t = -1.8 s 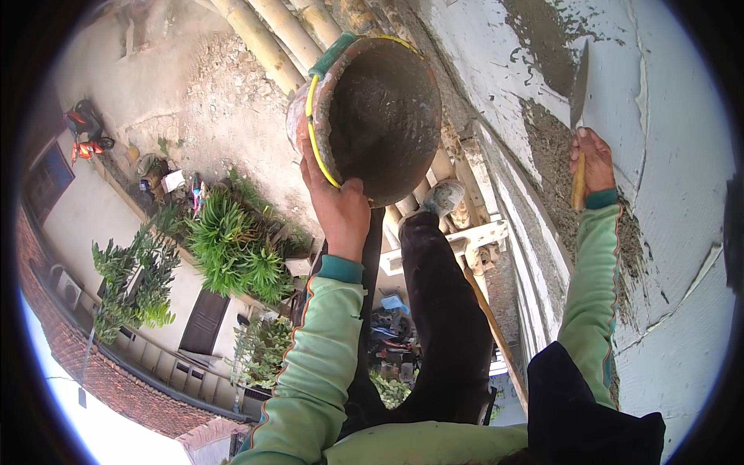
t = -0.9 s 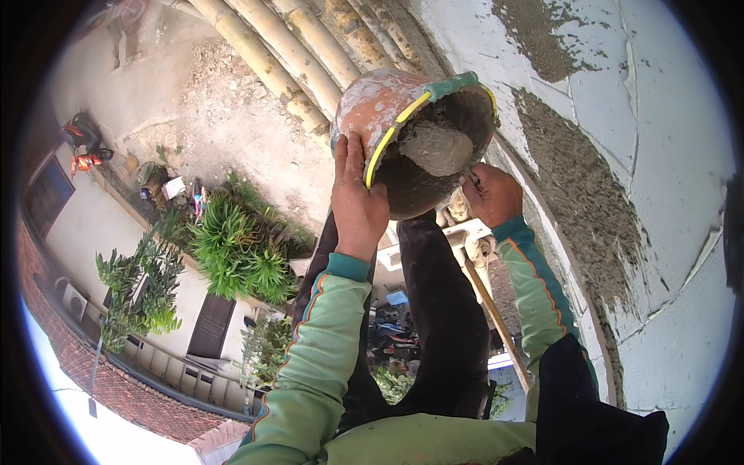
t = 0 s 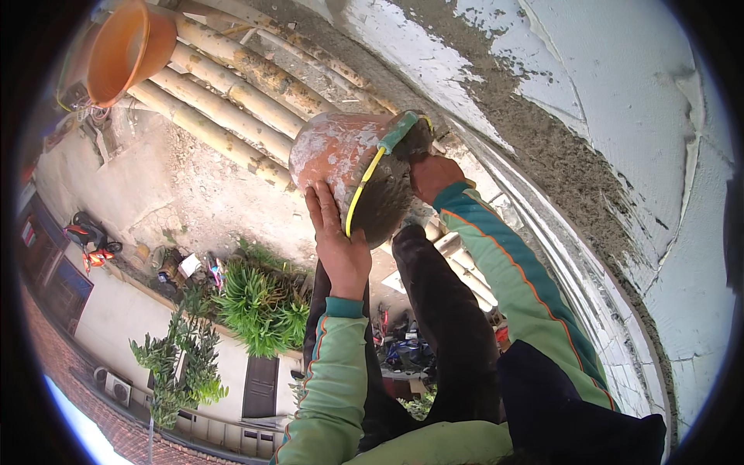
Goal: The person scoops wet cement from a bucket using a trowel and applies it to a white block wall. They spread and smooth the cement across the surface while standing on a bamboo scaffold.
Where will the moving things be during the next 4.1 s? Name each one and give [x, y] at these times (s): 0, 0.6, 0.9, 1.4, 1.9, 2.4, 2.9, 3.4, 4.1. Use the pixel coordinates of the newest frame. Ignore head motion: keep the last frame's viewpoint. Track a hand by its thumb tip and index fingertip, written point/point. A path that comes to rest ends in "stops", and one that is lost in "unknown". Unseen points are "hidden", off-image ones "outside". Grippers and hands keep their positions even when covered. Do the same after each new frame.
cement-stained bucket with yellow handle: [358, 174] [348, 171] [352, 193] [385, 239] [290, 275] [373, 422] [407, 376] [245, 341] outside
steel trowel with wooden handle: [557, 152] [561, 169] [491, 213] [430, 234] [626, 245] [559, 303] [439, 340] [417, 321] [366, 383]
left hand: [350, 231]/[320, 179] [330, 228]/[294, 184] [344, 256]/[290, 210] [342, 309]/[302, 250] [283, 344]/[253, 308] [357, 440]/[281, 434] [345, 420]/[286, 376] [262, 397]/[240, 377] outside
right hand: [415, 180]/[416, 173] [566, 184]/[562, 199] [522, 257]/[530, 240] [458, 255]/[465, 243] [623, 272]/[617, 287] [517, 311]/[523, 294] [478, 361]/[497, 339] [433, 323]/[445, 325] [406, 403]/[446, 374]

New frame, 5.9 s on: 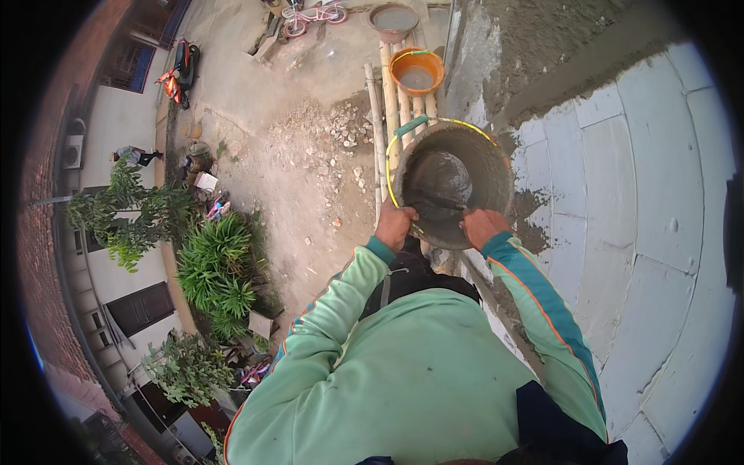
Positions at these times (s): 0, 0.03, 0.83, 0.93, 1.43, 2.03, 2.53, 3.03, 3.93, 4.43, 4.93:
cement-stained bucket with yellow handle: [451, 184] [448, 185] [474, 201] [466, 199] [454, 201] [461, 200] [459, 196] [466, 203] [458, 224] [354, 207] [410, 206]
steel trowel with wooden handle: [448, 214] [448, 210] [460, 221] [451, 215] [464, 214] [453, 210] [461, 203] [469, 202] [460, 236] [451, 262] [472, 239]
left hand: [415, 213]/[414, 193] [413, 214]/[411, 194] [425, 220]/[431, 185] [422, 223]/[426, 195] [418, 224]/[416, 190] [422, 221]/[421, 186] [428, 219]/[430, 174] [427, 222]/[432, 195] [418, 238]/[421, 221] [328, 235]/[323, 222] [378, 228]/[377, 199]
right hand: [471, 213]/[476, 212] [470, 217]/[475, 216] [466, 225]/[469, 242] [461, 210]/[453, 226] [476, 229]/[484, 235] [475, 222]/[478, 222] [478, 218]/[478, 220] [474, 216]/[480, 220] [470, 258]/[474, 256] [459, 270]/[460, 276] [483, 261]/[489, 257]

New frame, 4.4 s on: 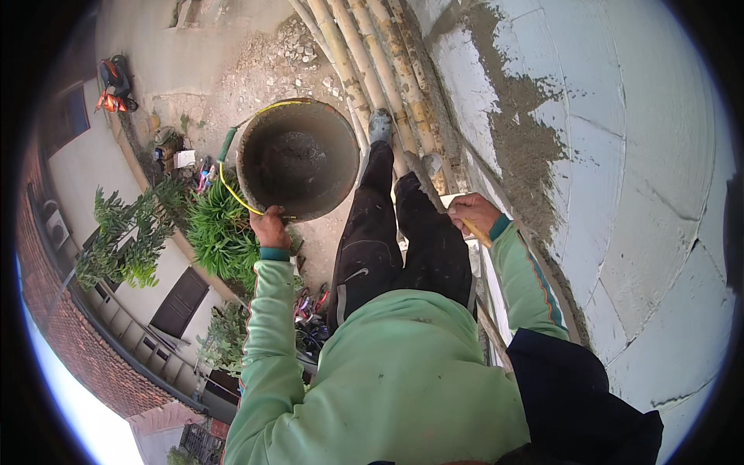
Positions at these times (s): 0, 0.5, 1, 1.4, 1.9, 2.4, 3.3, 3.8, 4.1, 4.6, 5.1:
cement-stained bucket with yellow handle: [298, 159] [362, 143] [421, 144] [317, 148] [309, 149] [381, 125] [428, 112] [352, 115] [303, 146] [382, 124] [427, 125]
steel trowel with wooden handle: [438, 201] [460, 168] [425, 166] [422, 188] [516, 153] [521, 110] [421, 133] [364, 143] [512, 106] [422, 119] [427, 130]
left hand: [278, 207]/[267, 193] [326, 187]/[315, 149] [370, 175]/[368, 136] [295, 190]/[284, 175] [294, 191]/[287, 184] [357, 156]/[352, 142] [389, 139]/[387, 99] [328, 157]/[323, 147] [287, 189]/[280, 178] [334, 156]/[323, 143] [379, 191]/[374, 181]
right hand: [450, 211]/[453, 218] [480, 199]/[488, 190] [448, 188]/[457, 184] [430, 190]/[434, 201] [520, 172]/[520, 178] [518, 124]/[521, 129] [437, 149]/[442, 149] [386, 161]/[397, 163] [512, 114]/[512, 124] [442, 139]/[450, 134] [457, 162]/[462, 160]

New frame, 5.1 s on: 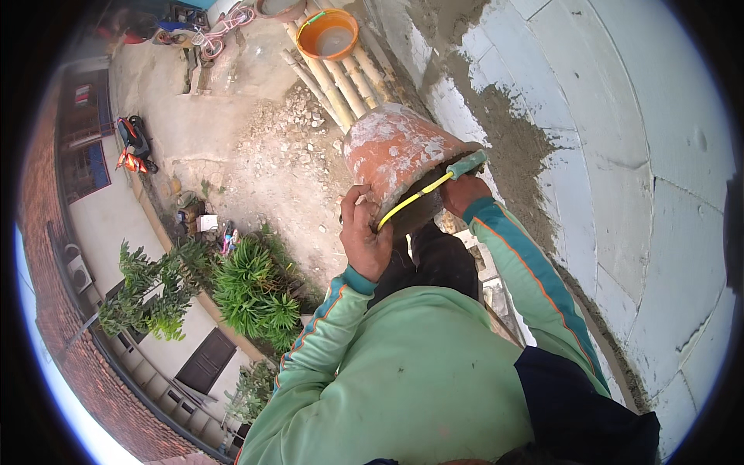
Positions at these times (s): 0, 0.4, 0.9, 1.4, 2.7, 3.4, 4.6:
cement-stained bucket with yellow handle: [409, 163] [403, 161] [304, 220] [322, 193] [412, 142] [345, 160] [374, 139]
steel trowel with wooden handle: [418, 171] [422, 178] [377, 198] [477, 151] hidden [369, 173] [395, 129]
left hand: [383, 217]/[377, 208] [371, 191]/[356, 182] [292, 255]/[280, 254] [305, 230]/[291, 226] [362, 206]/[354, 192] [323, 203]/[310, 204] [328, 174]/[315, 162]
right hand: [445, 192]/[451, 190] [443, 198]/[452, 192] [387, 201]/[393, 209] [502, 183]/[507, 179] [449, 160]/[454, 152] [394, 199]/[404, 186] [414, 158]/[416, 145]

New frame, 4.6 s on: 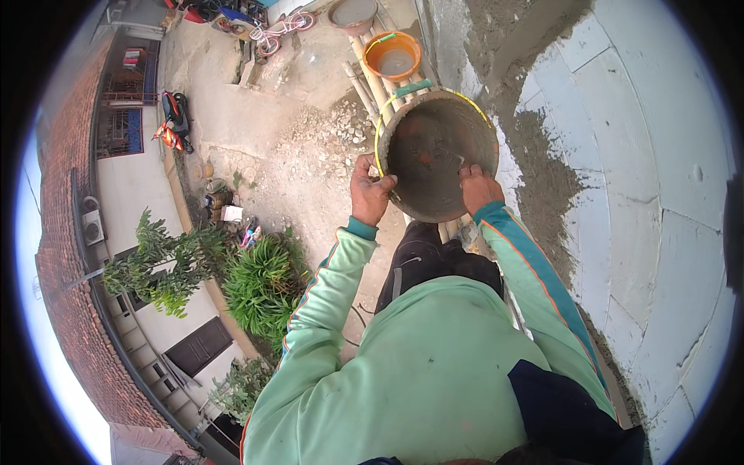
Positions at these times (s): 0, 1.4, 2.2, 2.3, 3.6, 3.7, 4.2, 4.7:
cement-stained bucket with yellow handle: [437, 155] [403, 162] [352, 197] [372, 182] [427, 142] [442, 140] [424, 133] [431, 118]
steel trowel with wooden handle: [451, 151] [413, 171] [540, 172] [506, 181] [439, 182] [445, 132] [437, 176] [452, 129]
left hand: [392, 178]/[383, 164] [377, 199]/[361, 197] [332, 233]/[321, 232] [344, 220]/[332, 216] [396, 192]/[377, 175] [402, 192]/[384, 172] [388, 187]/[370, 175] [393, 186]/[373, 169]
right hand: [464, 179]/[466, 168] [435, 207]/[444, 190] [555, 208]/[552, 201] [517, 218]/[516, 211] [472, 184]/[472, 178] [465, 165]/[463, 156] [469, 178]/[471, 174] [473, 164]/[477, 159]

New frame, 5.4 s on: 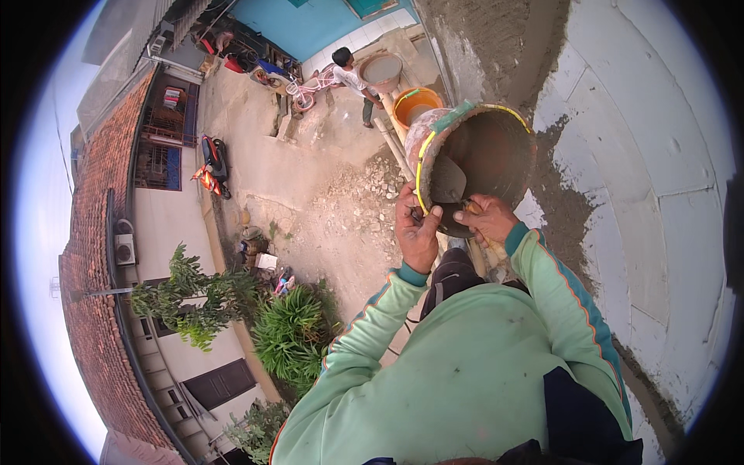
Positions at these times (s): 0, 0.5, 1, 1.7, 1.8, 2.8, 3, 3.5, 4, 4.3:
cement-stained bucket with yellow handle: [473, 166] [396, 238] [338, 370] [319, 286] [318, 279] [387, 251] [387, 251] [387, 251] hidden hidden
steel trowel with wooden handle: [453, 189] [431, 216] [548, 146] hidden hidden hidden hidden [537, 259] [533, 250] [546, 238]
left hand: [440, 210]/[425, 196] [381, 257]/[370, 258] [336, 373]/[327, 376] [306, 316]/[311, 319] [305, 313]/[309, 319] [379, 278]/[371, 283] [383, 210]/[371, 209] [387, 139]/[380, 137] [354, 178]/[347, 182] [353, 194]/[351, 194]
right hand: [462, 217]/[464, 217] [447, 236]/[455, 225] [550, 159]/[550, 165] [578, 310]/[577, 312] [578, 307]/[577, 309] [569, 301]/[568, 305] [567, 284]/[565, 288] [536, 268]/[535, 276] [530, 263]/[527, 268] [545, 245]/[543, 250]

